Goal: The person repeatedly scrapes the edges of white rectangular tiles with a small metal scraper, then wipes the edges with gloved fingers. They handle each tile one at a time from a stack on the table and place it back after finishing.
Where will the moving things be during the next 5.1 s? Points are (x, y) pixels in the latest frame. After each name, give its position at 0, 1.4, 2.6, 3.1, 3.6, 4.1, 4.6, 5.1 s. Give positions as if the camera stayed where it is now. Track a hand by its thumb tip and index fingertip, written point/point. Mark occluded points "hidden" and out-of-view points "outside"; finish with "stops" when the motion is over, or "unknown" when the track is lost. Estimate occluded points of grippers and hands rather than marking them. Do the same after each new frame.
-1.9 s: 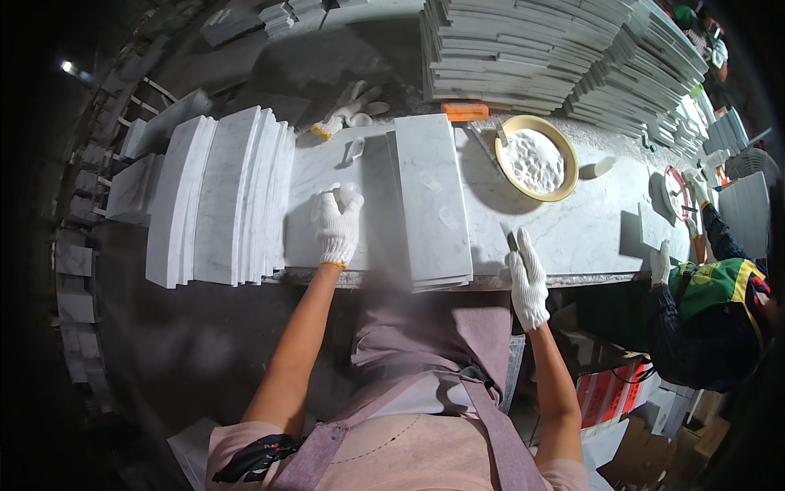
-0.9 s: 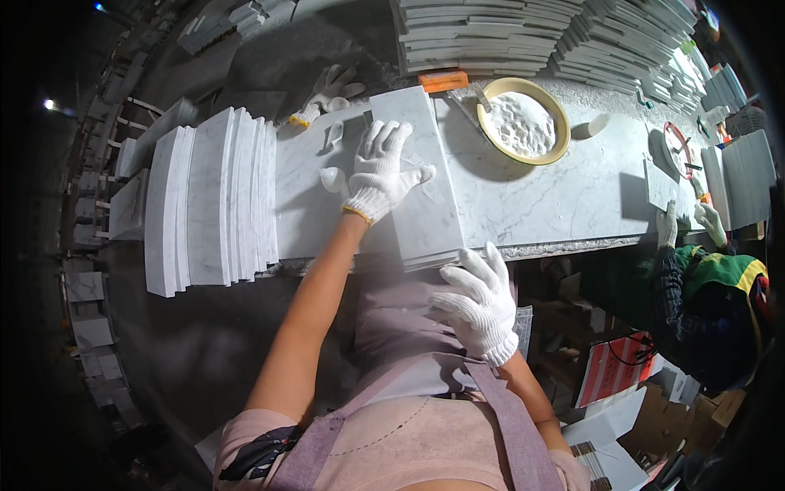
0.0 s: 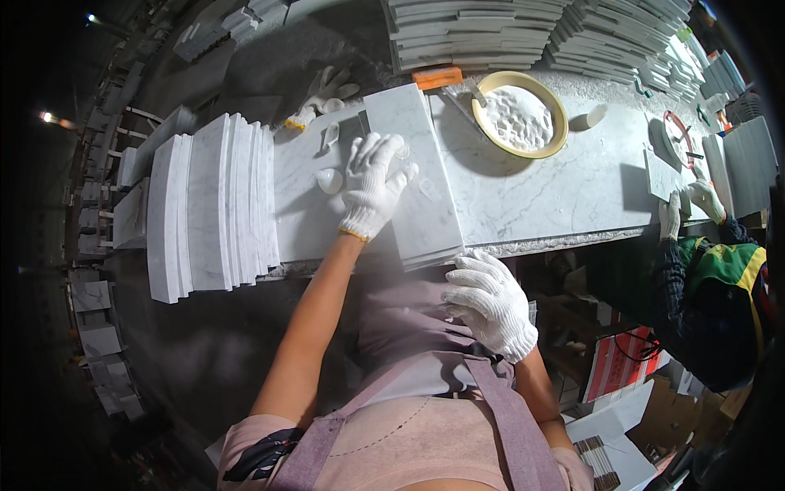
small metal scraper blade: hidden (499, 196) (402, 139) (396, 141) (394, 165) (398, 141) (521, 218) (530, 234)
left hand: (414, 170)/(398, 140) (416, 173)/(406, 143) (399, 222)/(394, 200) (401, 221)/(395, 201) (401, 222)/(397, 201) (400, 221)/(396, 200) (400, 218)/(396, 199) (404, 207)/(398, 186)
right hand: (454, 308)/(449, 293) (497, 223)/(496, 197) (435, 150)/(414, 133) (424, 152)/(411, 138) (425, 171)/(406, 155) (427, 150)/(406, 137) (525, 240)/(516, 231) (522, 258)/(513, 253)

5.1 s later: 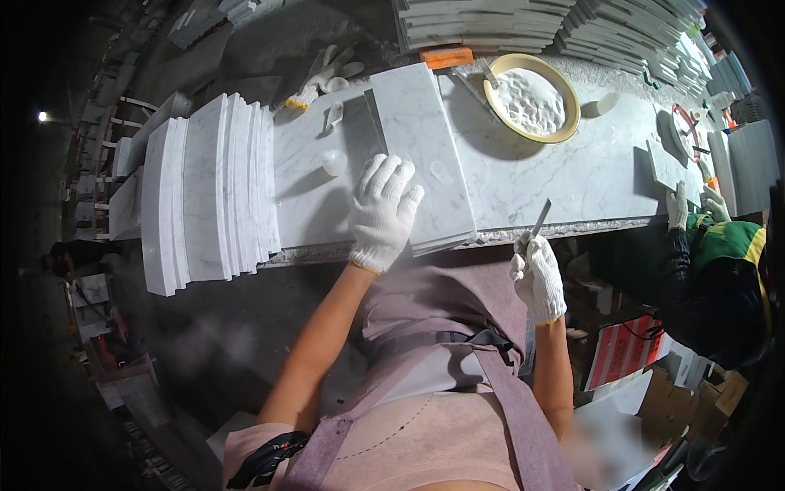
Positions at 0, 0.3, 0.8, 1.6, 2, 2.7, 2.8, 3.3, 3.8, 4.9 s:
small metal scraper blade: (541, 220) (531, 227) (537, 229) (541, 211) (528, 178) (516, 181) (504, 174) (477, 152) (467, 152) (421, 154)
left hand: (413, 190)/(407, 168) (414, 183)/(397, 151) (411, 147)/(389, 119) (447, 169)/(425, 129) (444, 170)/(425, 134) (441, 152)/(420, 116) (436, 146)/(415, 114) (428, 146)/(406, 107) (419, 145)/(396, 107) (452, 246)/(431, 208)
right hand: (533, 244)/(524, 238) (521, 251)/(513, 247) (529, 250)/(520, 248) (528, 230)/(518, 230) (520, 203)/(512, 200) (513, 206)/(504, 202) (505, 201)/(499, 195) (500, 187)/(488, 153) (497, 186)/(483, 155) (461, 157)/(436, 146)

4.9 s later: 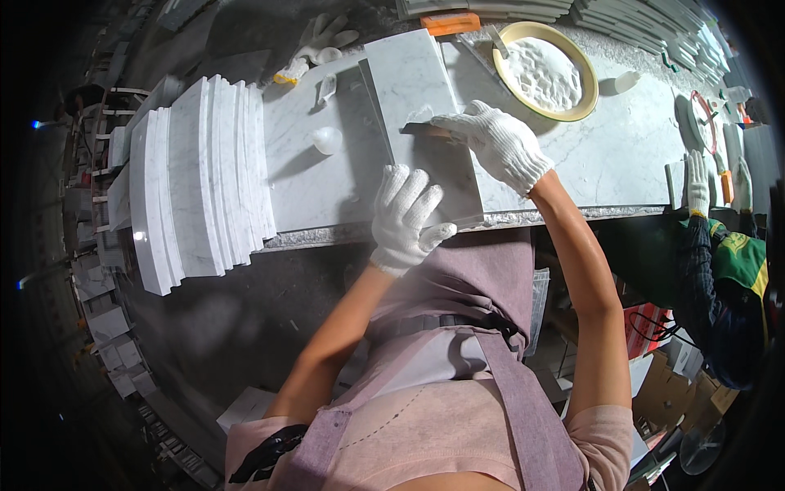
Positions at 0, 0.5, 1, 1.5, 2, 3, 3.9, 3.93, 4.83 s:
small metal scraper blade: (423, 129) (426, 157) (492, 167) (530, 217) (528, 224) (531, 225) (532, 224) (532, 224) (560, 211)
left hand: (457, 231)/(434, 189) (455, 229)/(435, 189) (456, 225)/(439, 188) (462, 196)/(459, 167) (458, 183)/(455, 154) (445, 153)/(439, 120) (433, 148)/(423, 117) (435, 152)/(425, 121) (416, 161)/(404, 137)
right hand: (467, 133)/(440, 120) (466, 158)/(439, 146) (519, 188)/(509, 159) (528, 245)/(515, 235) (521, 245)/(513, 241) (526, 245)/(516, 242) (523, 245)/(514, 241) (523, 245)/(515, 240) (543, 231)/(531, 223)

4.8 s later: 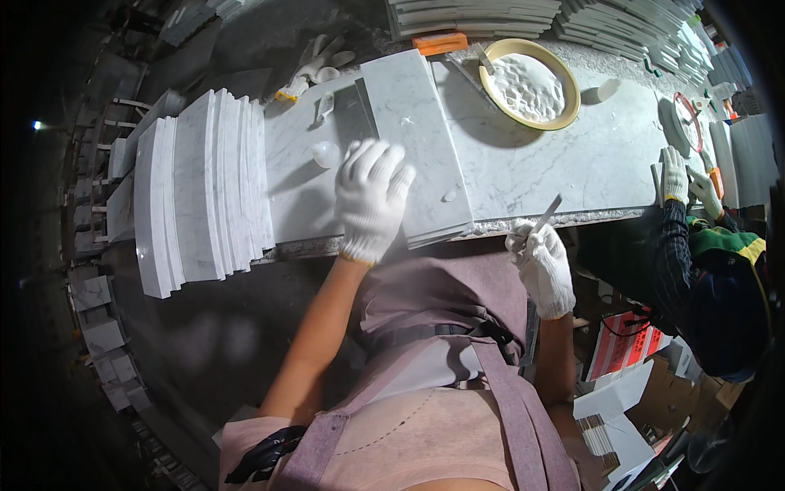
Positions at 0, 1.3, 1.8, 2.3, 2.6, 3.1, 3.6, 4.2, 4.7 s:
small metal scraper blade: (547, 215) (425, 130) (409, 121) (415, 132) (416, 117) (417, 136) (500, 129) (496, 135) (495, 135)
small translucent squeeze bottle: (325, 155) (331, 153) (330, 153) (330, 153) (330, 152) (328, 152) (328, 147) (362, 129) (364, 126)
left hand: (409, 172)/(398, 150) (343, 155)/(321, 153) (343, 155)/(322, 153) (343, 156)/(322, 153) (342, 154)/(321, 154) (341, 153)/(318, 149) (343, 145)/(320, 138) (362, 139)/(354, 110) (355, 137)/(358, 110)
right hand: (532, 234)/(520, 229) (444, 148)/(439, 130) (424, 136)/(419, 119) (429, 159)/(419, 136) (434, 141)/(422, 115) (434, 161)/(421, 139) (501, 160)/(503, 133) (495, 167)/(499, 139) (493, 167)/(498, 140)

